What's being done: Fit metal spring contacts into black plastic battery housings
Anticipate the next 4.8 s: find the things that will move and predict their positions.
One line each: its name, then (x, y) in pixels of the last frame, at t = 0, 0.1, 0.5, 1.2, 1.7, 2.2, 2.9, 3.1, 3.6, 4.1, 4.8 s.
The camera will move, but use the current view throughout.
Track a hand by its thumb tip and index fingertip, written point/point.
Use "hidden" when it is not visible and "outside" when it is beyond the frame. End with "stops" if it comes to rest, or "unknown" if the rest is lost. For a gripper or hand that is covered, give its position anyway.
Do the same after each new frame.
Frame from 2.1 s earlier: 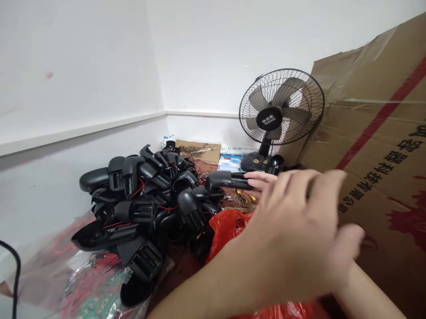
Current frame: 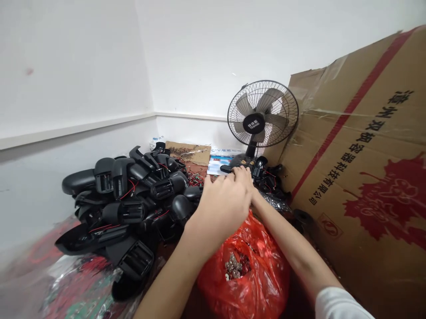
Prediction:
black plastic battery housing: (231, 167) (229, 162) (231, 171) (254, 165) (258, 168) (237, 150) (248, 164) (248, 169) (243, 189) (230, 181) (223, 176)
left hand: (248, 190)/(241, 182) (236, 179)/(229, 171) (228, 187)/(222, 164) (258, 181)/(252, 162) (265, 188)/(259, 167) (244, 158)/(242, 155) (251, 170)/(244, 165) (247, 166)/(241, 168) (244, 186)/(243, 180) (235, 166)/(239, 165) (227, 168)/(224, 159)
right hand: (233, 175)/(230, 172) (235, 172)/(231, 171) (245, 186)/(235, 186) (250, 177)/(254, 175) (254, 179)/(259, 179) (238, 201)/(235, 197) (229, 256)/(227, 257) (225, 248)/(223, 247) (231, 251)/(220, 255) (226, 255)/(224, 255) (229, 219)/(229, 221)

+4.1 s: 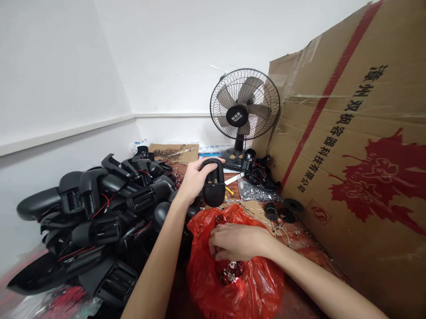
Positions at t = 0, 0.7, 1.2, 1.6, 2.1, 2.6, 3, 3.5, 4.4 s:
black plastic battery housing: (214, 182) (207, 177) (228, 194) (229, 197) (231, 198) (230, 199) (230, 199) (230, 198) (238, 189)
small metal spring contact: hidden (217, 216) (238, 173) (240, 171) (241, 173) (241, 174) (241, 174) (240, 172) hidden
left hand: (217, 165)/(222, 164) (210, 168)/(206, 159) (246, 180)/(247, 181) (249, 180)/(251, 175) (249, 182)/(253, 178) (247, 180)/(251, 176) (246, 179)/(252, 175) (243, 173)/(249, 174) (246, 163)/(243, 152)
right hand: (218, 261)/(217, 261) (214, 225)/(216, 226) (244, 175)/(239, 172) (246, 173)/(240, 173) (248, 174)/(245, 176) (247, 174)/(246, 178) (247, 173)/(244, 176) (248, 175)/(241, 173) (255, 167)/(247, 169)

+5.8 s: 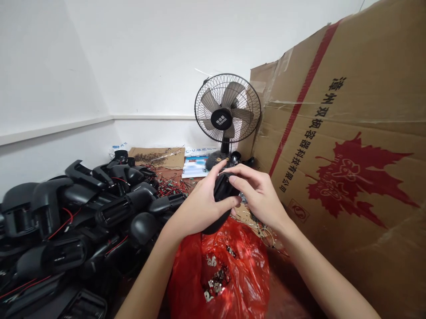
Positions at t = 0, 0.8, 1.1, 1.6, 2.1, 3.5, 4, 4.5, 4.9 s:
black plastic battery housing: (221, 199) (221, 196) (209, 203) (170, 181) (81, 204) (132, 198) stops
black plastic battery housing: hidden hidden hidden hidden hidden hidden (246, 170) (244, 175) (228, 172)
left hand: (241, 198)/(228, 159) (236, 197)/(230, 165) (228, 202)/(227, 180) (277, 209)/(275, 168) (286, 226)/(289, 177) unknown
right hand: (230, 177)/(220, 176) (229, 179)/(220, 180) (219, 194)/(211, 186) (189, 178)/(187, 171) (98, 216)/(100, 195) (188, 178)/(190, 182) (235, 182)/(237, 178) (242, 161)/(243, 167) (241, 142)/(227, 160)

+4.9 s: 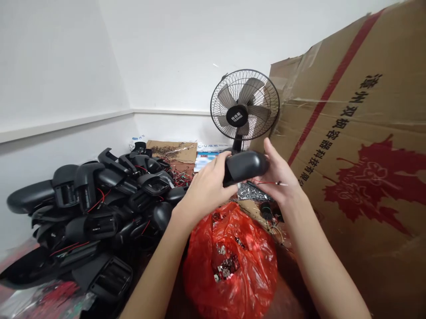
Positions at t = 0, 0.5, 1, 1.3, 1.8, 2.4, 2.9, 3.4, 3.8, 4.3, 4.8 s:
black plastic battery housing: (244, 167) (243, 168) (238, 161) (238, 160) (222, 153) (224, 152) (223, 176) (194, 154) (197, 164) stops
left hand: (233, 182)/(233, 156) (246, 174)/(246, 167) (245, 182)/(244, 167) (245, 184)/(243, 164) (228, 157)/(227, 159) (228, 162)/(222, 152) (225, 175)/(223, 162) (191, 143)/(191, 145) (194, 147)/(197, 149) (196, 148)/(201, 144) (202, 154)/(200, 153)
right hand: (261, 138)/(244, 155) (243, 155)/(241, 154) (238, 171)/(242, 151) (238, 171)/(243, 153) (234, 179)/(236, 151) (221, 244)/(216, 242) (215, 237)/(207, 236) (227, 239)/(219, 238) (226, 246)/(217, 243) (221, 250)/(215, 246) (220, 234)/(212, 238)

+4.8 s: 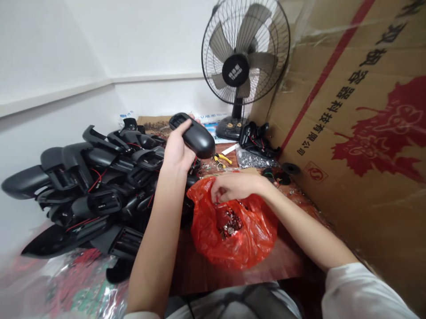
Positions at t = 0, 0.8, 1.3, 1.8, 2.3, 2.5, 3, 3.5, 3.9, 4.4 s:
black plastic battery housing: (193, 135) (224, 153) (228, 156) (230, 157) (230, 157) (229, 156) (231, 154) (227, 148) (229, 150) (231, 150)
left hand: (195, 119)/(193, 119) (240, 141)/(238, 136) (246, 145)/(242, 138) (249, 144)/(243, 138) (247, 146)/(246, 137) (247, 146)/(246, 136) (245, 123)/(250, 133) (235, 116)/(242, 128) (240, 116)/(239, 113) (242, 119)/(242, 113)
right hand: (222, 200)/(215, 204) (247, 131)/(240, 130) (242, 127)/(242, 125) (244, 127)/(244, 129) (250, 129)/(245, 132) (250, 130)/(246, 134) (248, 127)/(245, 136) (246, 125)/(242, 118) (243, 124)/(232, 126) (243, 124)/(232, 127)

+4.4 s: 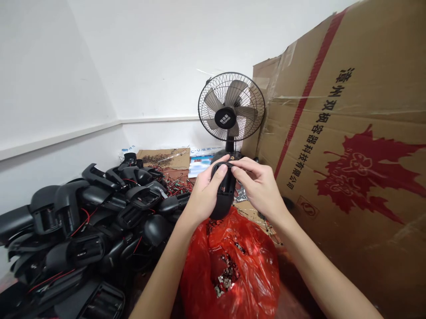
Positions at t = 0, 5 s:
right hand: (231, 168)/(222, 170) (157, 167)/(159, 164)

